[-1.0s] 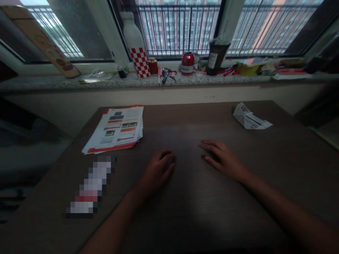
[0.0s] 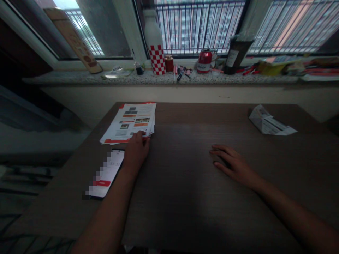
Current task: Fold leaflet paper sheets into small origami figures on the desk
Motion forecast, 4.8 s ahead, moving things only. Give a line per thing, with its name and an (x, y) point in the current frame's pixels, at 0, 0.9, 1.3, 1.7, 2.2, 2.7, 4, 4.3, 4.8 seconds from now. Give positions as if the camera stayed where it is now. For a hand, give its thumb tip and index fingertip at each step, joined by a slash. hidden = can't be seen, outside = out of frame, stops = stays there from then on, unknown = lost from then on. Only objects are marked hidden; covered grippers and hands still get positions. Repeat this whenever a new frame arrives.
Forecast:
red-edged leaflet with small photos: (132, 122) (142, 124) (171, 130) (189, 140) (190, 142) (191, 142) (194, 144) (195, 144) (198, 145)
red-edged leaflet with one dark photo: hidden hidden (150, 127) (165, 130) (164, 130) (164, 128) (132, 122) stops
left hand: (148, 138)/(146, 135) (154, 140)/(154, 141) (176, 155)/(178, 156) (192, 178)/(195, 177) (154, 146)/(149, 145) (148, 142)/(149, 139) (149, 136)/(144, 128) (168, 146)/(170, 139) (191, 174)/(198, 165)
right hand: (217, 163)/(210, 154) (217, 163)/(210, 154) (216, 163)/(210, 153) (214, 169)/(205, 156) (210, 179)/(199, 165) (213, 177)/(202, 166) (216, 175)/(209, 164) (216, 177)/(210, 165) (215, 174)/(208, 161)

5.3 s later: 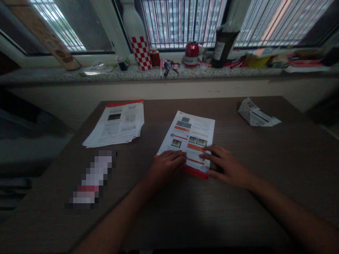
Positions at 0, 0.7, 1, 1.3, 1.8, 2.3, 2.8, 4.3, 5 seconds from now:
red-edged leaflet with small photos: (189, 141) (187, 142) (183, 143) (180, 144) (180, 149) (193, 148) (190, 145) (207, 137) (226, 134)
red-edged leaflet with black pictures and orange bars: hidden hidden hidden hidden (193, 179) (193, 172) (195, 173) (192, 169) (173, 178)
left hand: (183, 165)/(186, 162) (177, 168)/(181, 161) (166, 171)/(177, 159) (170, 169)/(181, 160) (183, 167)/(184, 166) (161, 163)/(167, 155) (169, 149)/(169, 150) (160, 149)/(160, 139) (144, 155)/(145, 145)
right hand: (208, 172)/(200, 158) (207, 169)/(201, 167) (215, 162)/(210, 161) (221, 150)/(215, 146) (208, 171)/(203, 164) (224, 154)/(220, 153) (209, 145)/(205, 133) (221, 133)/(222, 136) (242, 133)/(242, 133)

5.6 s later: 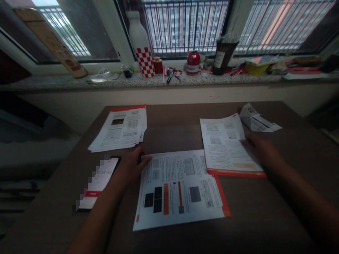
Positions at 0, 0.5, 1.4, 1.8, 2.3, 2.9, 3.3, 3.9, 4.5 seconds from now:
red-edged leaflet with small photos: (227, 145) (217, 152) (210, 163) (207, 162) (199, 157) (195, 153) stops
red-edged leaflet with black pictures and orange bars: (177, 188) (154, 162) (124, 128) stops
right hand: (242, 142)/(244, 143) (232, 146)/(231, 145) (223, 150)/(225, 150) (222, 150)/(228, 154) (217, 157)/(216, 146) (210, 177)/(202, 156) (213, 183)/(203, 161) (220, 183)/(209, 167) (221, 166)/(214, 160)

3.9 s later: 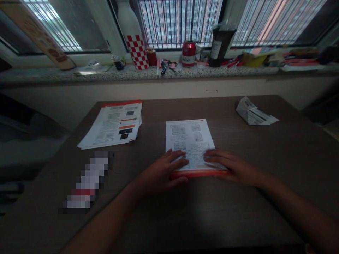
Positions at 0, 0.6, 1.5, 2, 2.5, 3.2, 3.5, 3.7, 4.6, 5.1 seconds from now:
red-edged leaflet with small photos: (192, 147) (192, 147) (193, 153) (192, 159) stops
left hand: (184, 182)/(189, 164) (174, 160)/(179, 157) (176, 157)/(176, 136) (176, 162)/(179, 151) (176, 163)/(178, 148) (174, 153)/(174, 146) (173, 154)/(173, 147) (172, 151)/(172, 147) (171, 150)/(169, 145) (171, 149)/(169, 145)
right hand: (217, 178)/(205, 162) (217, 159)/(211, 154) (211, 154)/(208, 136) (210, 159)/(203, 154) (202, 154)/(202, 146) (204, 147)/(203, 143) (205, 147)/(205, 144) stops

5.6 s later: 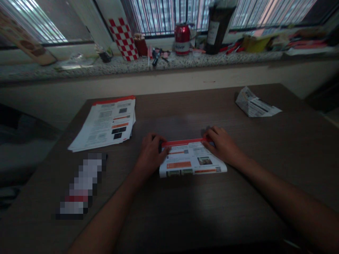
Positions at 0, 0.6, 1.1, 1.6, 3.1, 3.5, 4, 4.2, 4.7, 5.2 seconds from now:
left hand: (168, 146)/(165, 142) (167, 146)/(165, 142) (167, 146)/(165, 142) (168, 153)/(178, 150) (186, 166)/(185, 150) (184, 167)/(185, 148) (184, 166)/(185, 148) (183, 168)/(184, 148) (184, 171)/(183, 149) (184, 173)/(181, 150)
right hand: (204, 142)/(205, 141) (204, 141)/(205, 140) (203, 142)/(204, 140) (203, 142)/(202, 140) (206, 138)/(202, 138) (181, 168)/(181, 145) (184, 169)/(184, 147) (184, 171)/(184, 146) (199, 166)/(200, 142) (202, 160)/(197, 141)

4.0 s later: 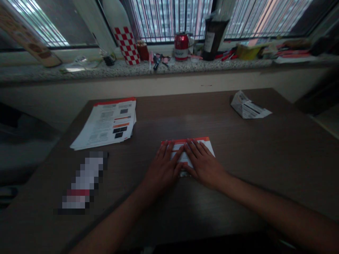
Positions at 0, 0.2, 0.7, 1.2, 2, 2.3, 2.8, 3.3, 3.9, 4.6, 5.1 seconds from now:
left hand: (183, 164)/(184, 147) (181, 166)/(182, 147) (182, 169)/(182, 148) (182, 171)/(180, 149) (190, 177)/(192, 156) (190, 174)/(194, 156) stops
right hand: (182, 167)/(182, 146) (182, 169)/(182, 146) (196, 164)/(197, 141) (199, 159)/(195, 141) (195, 143)/(191, 138) (199, 146)/(200, 147) (196, 135)/(197, 137) (196, 126)/(197, 129) (198, 140)/(199, 141) (203, 161)/(204, 163) (208, 179)/(208, 180)

